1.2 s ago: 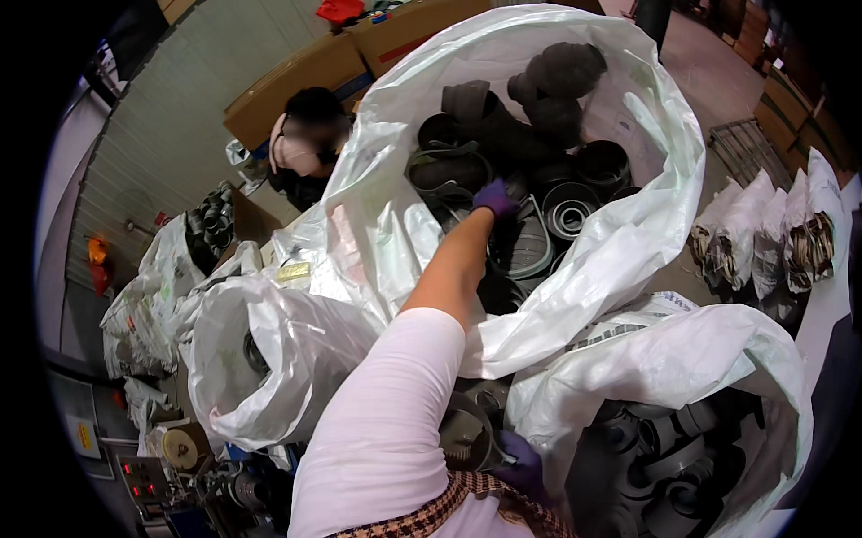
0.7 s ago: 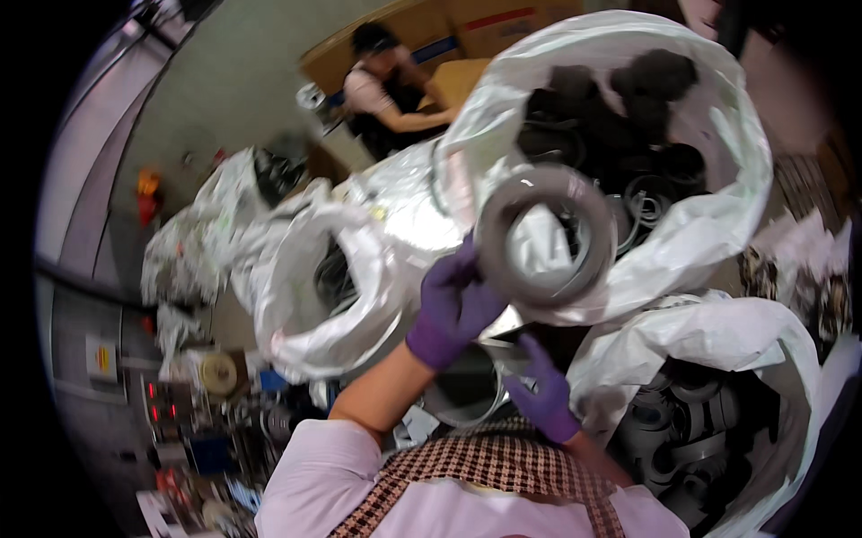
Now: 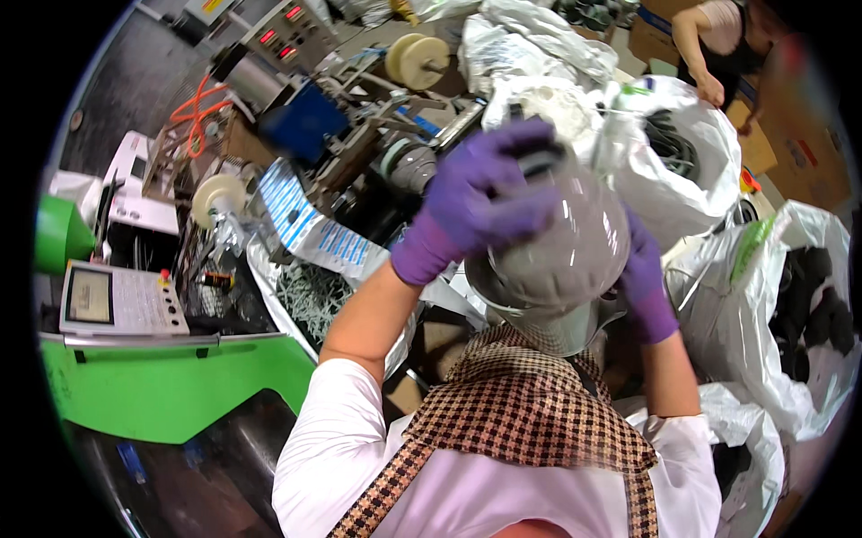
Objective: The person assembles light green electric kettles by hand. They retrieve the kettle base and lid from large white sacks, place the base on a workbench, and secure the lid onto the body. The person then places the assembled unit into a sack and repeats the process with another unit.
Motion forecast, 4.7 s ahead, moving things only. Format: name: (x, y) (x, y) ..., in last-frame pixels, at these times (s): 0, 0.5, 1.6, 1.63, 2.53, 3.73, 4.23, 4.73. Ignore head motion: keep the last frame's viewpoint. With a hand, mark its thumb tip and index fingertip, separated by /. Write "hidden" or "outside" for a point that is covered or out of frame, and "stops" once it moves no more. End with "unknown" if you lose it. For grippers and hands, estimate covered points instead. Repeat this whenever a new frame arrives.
grey-brown domed kettle top: (555, 235) (509, 160) (549, 159) (547, 164) (480, 241) (400, 428) (422, 344) (416, 184)
light green kettle body: (552, 327) (527, 277) (570, 276) (570, 278) (522, 311) (417, 344) (387, 273) (397, 167)
light green kettle with grey-brown top: (408, 164) (408, 164) (408, 164) (408, 164) (408, 164) (408, 164) (493, 221) (538, 226)
left hand: (541, 208)/(527, 192) (507, 113)/(482, 127) (531, 105)/(521, 115) (534, 114)/(524, 123) (476, 198)/(469, 173) (414, 432)/(406, 426) (418, 339)/(389, 345) (425, 202)/(413, 178)
right hand: (607, 234)/(607, 195) (588, 187)/(573, 164) (603, 177)/(581, 174) (602, 177)/(579, 175) (476, 201)/(449, 181) (456, 205)/(467, 180) (564, 264)/(557, 246) (613, 271)/(605, 247)

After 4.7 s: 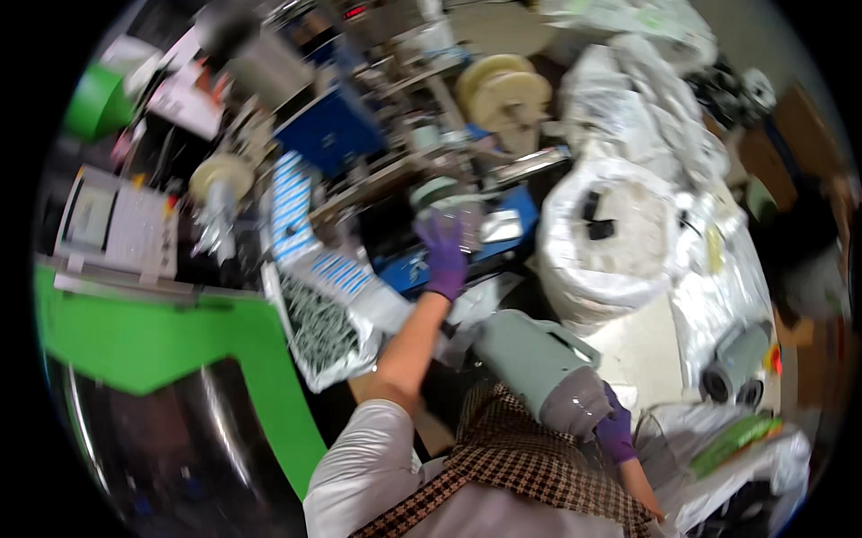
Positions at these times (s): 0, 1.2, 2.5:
light green kettle with grey-brown top: (539, 367) (658, 490) (709, 443)
left hand: (453, 245)/(451, 216) (738, 371)/(738, 342) (762, 314)/(760, 317)
right hand: (594, 411)/(603, 382) outside/(648, 536) (713, 510)/(720, 507)

